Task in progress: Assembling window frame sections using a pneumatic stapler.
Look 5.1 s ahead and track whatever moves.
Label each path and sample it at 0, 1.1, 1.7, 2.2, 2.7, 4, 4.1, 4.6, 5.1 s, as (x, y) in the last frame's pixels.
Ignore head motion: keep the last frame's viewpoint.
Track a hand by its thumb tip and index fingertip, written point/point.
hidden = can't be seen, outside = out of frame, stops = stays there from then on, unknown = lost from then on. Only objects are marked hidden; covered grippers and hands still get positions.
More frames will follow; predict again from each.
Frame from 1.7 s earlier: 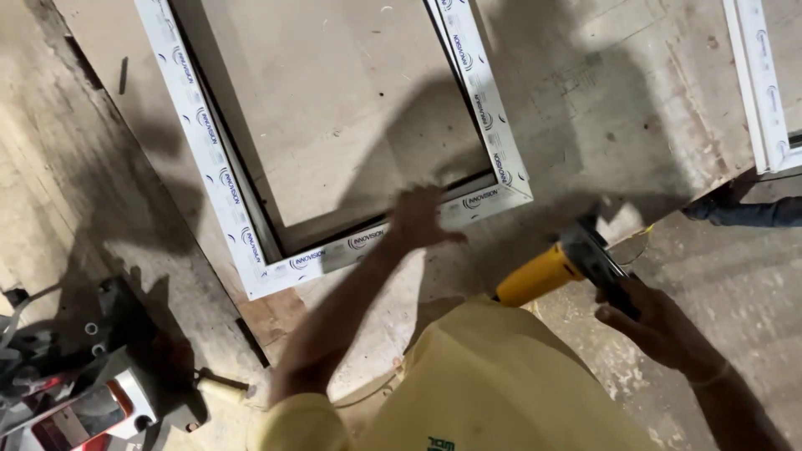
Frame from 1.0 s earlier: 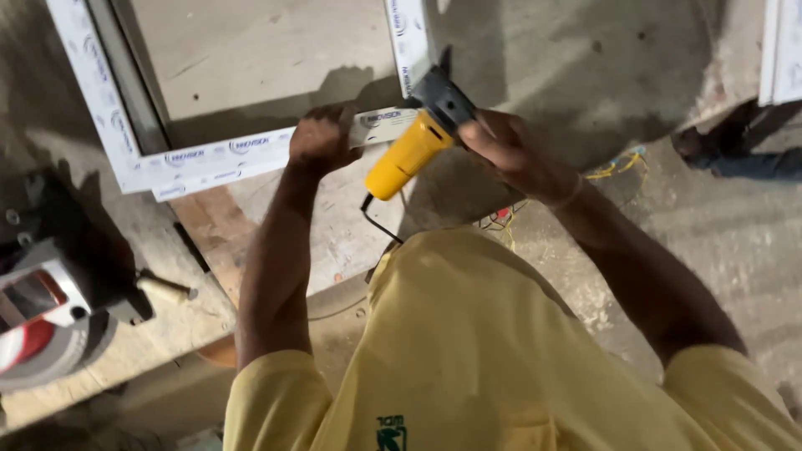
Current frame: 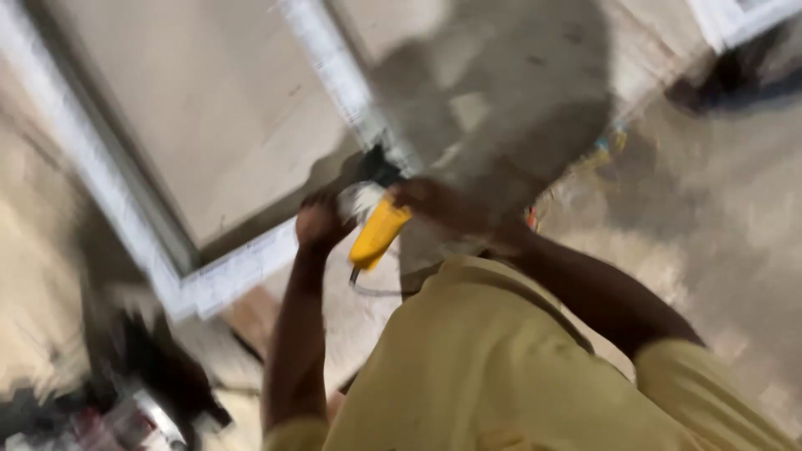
yellow and black corded power tool: (388, 210) (426, 228) (363, 177) (376, 173) (386, 174) (392, 175) (387, 174) (393, 178) (408, 183)
white PVC window frame: (200, 132) (107, 278) stops
left hand: (354, 221)/(334, 191) (425, 273)/(397, 244) (359, 223)/(329, 210) (382, 191)/(351, 175) (402, 199)/(374, 182) (417, 200)/(386, 181) (397, 191)/(365, 171) (420, 202)/(389, 187) (441, 213)/(407, 196)
right hand: (398, 198)/(393, 201) (413, 202)/(413, 214) (368, 143)/(379, 164) (374, 146)/(390, 166) (376, 145)/(391, 166) (380, 145)/(396, 167) (380, 145)/(396, 168) (375, 147)/(394, 171) (377, 155)/(399, 176)

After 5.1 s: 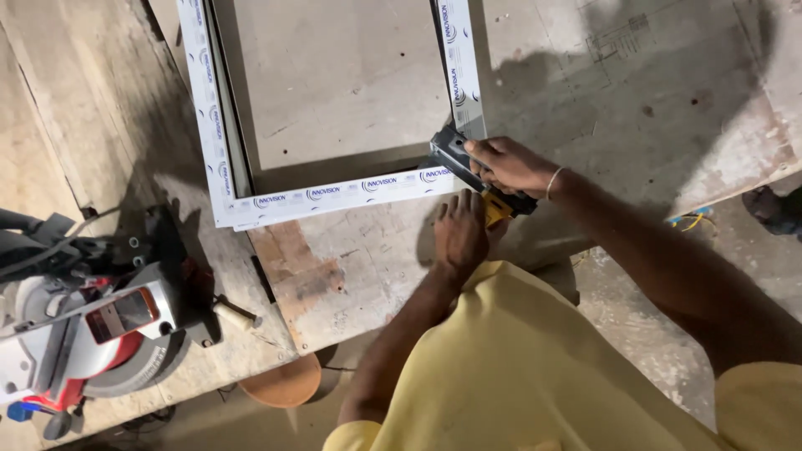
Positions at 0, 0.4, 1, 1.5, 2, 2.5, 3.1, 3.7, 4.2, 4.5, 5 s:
yellow and black corded power tool: (482, 182) (471, 166) (466, 164) (469, 166) (482, 174) (557, 247) (598, 266) (561, 220) (549, 178) (546, 176) (542, 167)
white PVC window frame: (338, 100) (338, 100) (338, 100) (338, 100) (338, 100) (337, 126) (472, 112) (557, 102) (540, 118) stops
white PVC window frame: (348, 106) (348, 106) (348, 106) (348, 106) (348, 106) (342, 130) (472, 118) (549, 106) (536, 121) stops
left hand: (502, 222)/(474, 194) (467, 185)/(436, 163) (463, 181)/(432, 159) (471, 184)/(439, 168) (492, 202)/(464, 176) (217, 190)/(180, 204) (382, 212)/(389, 210) (499, 137)/(467, 148) (520, 157)/(485, 114) (530, 191)/(529, 149) (468, 216)/(428, 194)
right hand: (466, 144)/(477, 172) (471, 139)/(481, 168) (473, 138)/(482, 167) (476, 137)/(484, 165) (480, 140)/(488, 168) (584, 239)/(585, 261) (636, 269)/(626, 285) (605, 216)/(583, 236) (592, 164)/(574, 185) (586, 161)/(566, 181) (589, 158)/(572, 182)

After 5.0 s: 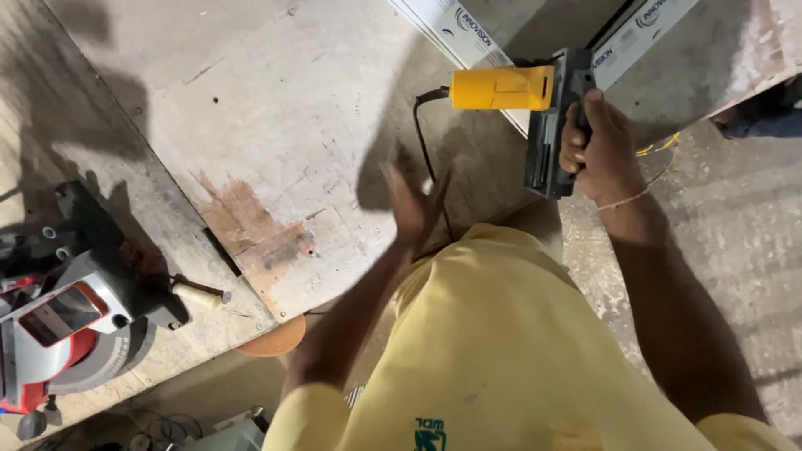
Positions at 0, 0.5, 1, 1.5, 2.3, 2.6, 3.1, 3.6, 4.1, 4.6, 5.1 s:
yellow and black corded power tool: (539, 103) (525, 109) (530, 127) (544, 129) (544, 149) (548, 129) (547, 126) (540, 144) (539, 156) (539, 153) (562, 190)
left hand: (454, 167)/(405, 144) (274, 162)/(280, 153) (500, 152)/(494, 86) (527, 139)/(514, 91) (533, 171)/(535, 130) (526, 117)/(535, 84) (522, 120)/(532, 88) (524, 163)/(528, 129) (522, 190)/(529, 151) (523, 182)/(518, 143) (522, 100)/(500, 88)
right hand: (597, 90)/(575, 120) (584, 94)/(563, 122) (579, 114)/(558, 139) (597, 119)/(574, 143) (600, 118)/(575, 144) (599, 116)/(572, 139) (596, 115)/(571, 142) (595, 114)/(570, 140) (591, 117)/(568, 141) (588, 118)/(564, 143) (607, 200)/(585, 228)

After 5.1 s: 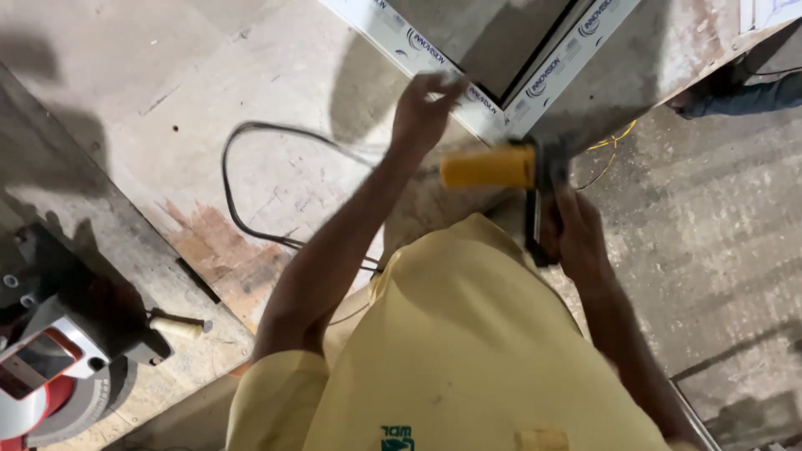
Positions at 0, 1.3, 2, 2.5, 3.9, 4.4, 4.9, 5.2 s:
yellow and black corded power tool: (524, 178) (539, 194) (556, 192) (547, 189) (348, 105) (373, 125) (348, 109) (369, 129)
white PVC window frame: (491, 44) outside hidden outside (300, 54) stops
left hand: (474, 95)/(453, 87) (145, 196)/(149, 194) unknown
right hand: (567, 182)/(550, 212) (568, 197)/(559, 215) (577, 190)/(570, 209) (575, 186)/(566, 205) (359, 74)/(370, 102) stops

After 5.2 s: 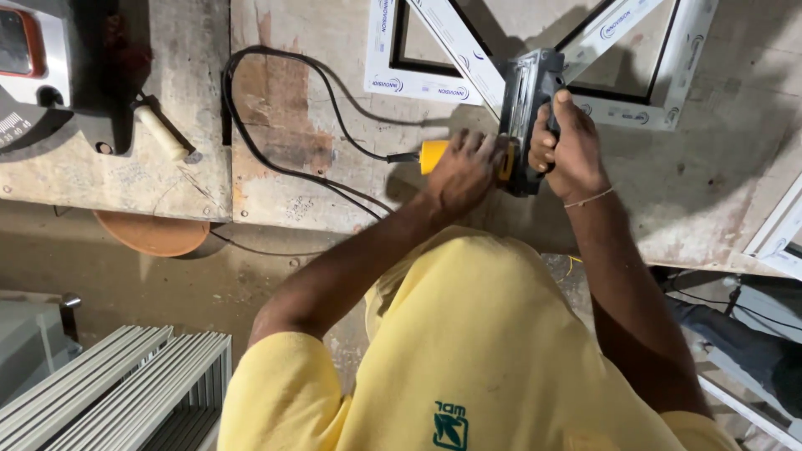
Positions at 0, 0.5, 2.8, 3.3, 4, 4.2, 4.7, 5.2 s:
yellow and black corded power tool: (516, 135) (514, 122) (579, 233) (565, 239) (599, 236) (598, 230) (586, 151) (570, 144)
white PVC window frame: (526, 35) (526, 35) hidden outside (572, 57) stops
white PVC window frame: (536, 56) (536, 56) (536, 56) (536, 56) (536, 56) (506, 34) (560, 64) (560, 64)
left hand: (495, 172)/(503, 139) (496, 136)/(501, 108) unknown
right hand: (565, 92)/(543, 117) (563, 93)/(543, 119) (615, 248)/(591, 261) (597, 253)/(573, 268) (627, 254)/(606, 271) (629, 248)/(608, 265) (644, 165)/(611, 186) (625, 142)/(595, 161)

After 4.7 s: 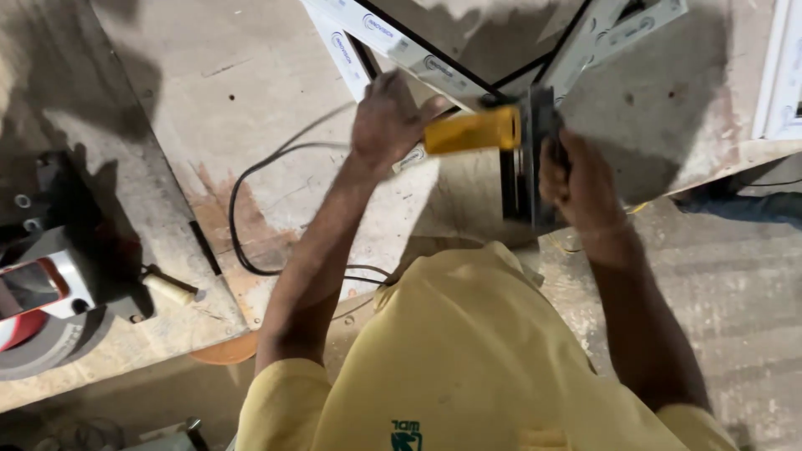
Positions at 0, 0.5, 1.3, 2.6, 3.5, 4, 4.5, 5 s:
yellow and black corded power tool: (514, 140) (504, 133) (509, 155) (505, 152) (512, 151) (513, 161) (528, 212) (538, 230)
white PVC window frame: (489, 44) (489, 44) (489, 44) (489, 44) (489, 44) (489, 44) (454, 62) (423, 64)
left hand: (444, 104)/(401, 77) (462, 100)/(415, 63) (506, 194)/(506, 160) (500, 172)/(500, 141) (506, 174)/(501, 137) (508, 202)/(509, 161) (481, 153)/(468, 118) (462, 190)/(487, 161)
right hand: (572, 131)/(552, 161) (551, 110)/(534, 137) (548, 109)/(533, 138) (546, 114)/(531, 142) (550, 111)/(533, 140) (548, 114)/(534, 145) (564, 213)/(552, 241) (579, 225)/(565, 245)

